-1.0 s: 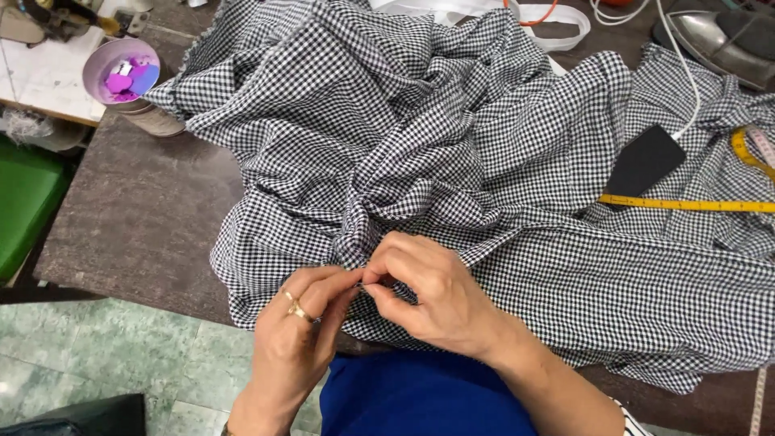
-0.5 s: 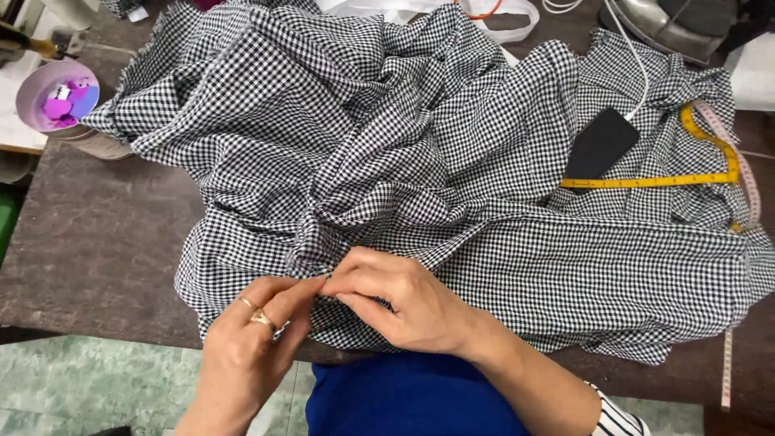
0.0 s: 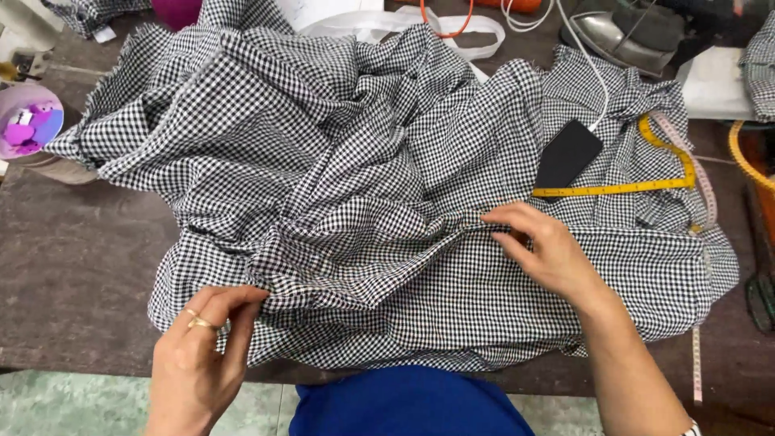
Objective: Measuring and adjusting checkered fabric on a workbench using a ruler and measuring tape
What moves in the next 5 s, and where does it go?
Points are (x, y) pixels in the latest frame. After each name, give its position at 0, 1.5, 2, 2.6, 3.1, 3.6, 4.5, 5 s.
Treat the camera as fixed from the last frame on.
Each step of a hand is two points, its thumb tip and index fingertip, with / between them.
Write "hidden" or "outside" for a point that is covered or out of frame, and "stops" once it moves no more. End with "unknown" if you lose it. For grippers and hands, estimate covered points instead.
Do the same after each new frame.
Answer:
large black-and-white checkered fabric: (345, 206) (334, 175) (316, 197) (332, 212) (360, 220) (363, 209) (346, 194) (345, 209)
left hand: (255, 304)/(262, 293) (202, 210)/(199, 202) (197, 241)/(190, 240) (144, 260)/(142, 237) (152, 225)/(144, 211) (145, 213)/(136, 199) (154, 214)/(141, 201) unknown
right hand: (493, 240)/(480, 217) (503, 119)/(536, 102) unknown

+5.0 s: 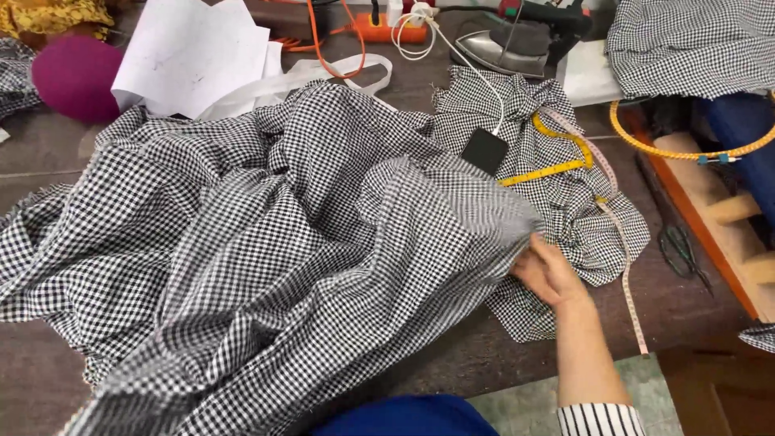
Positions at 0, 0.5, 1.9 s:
large black-and-white checkered fabric: (279, 260) (263, 266) (297, 265)
right hand: (533, 235)/(517, 241) (395, 230)/(394, 183) (630, 253)/(642, 237)

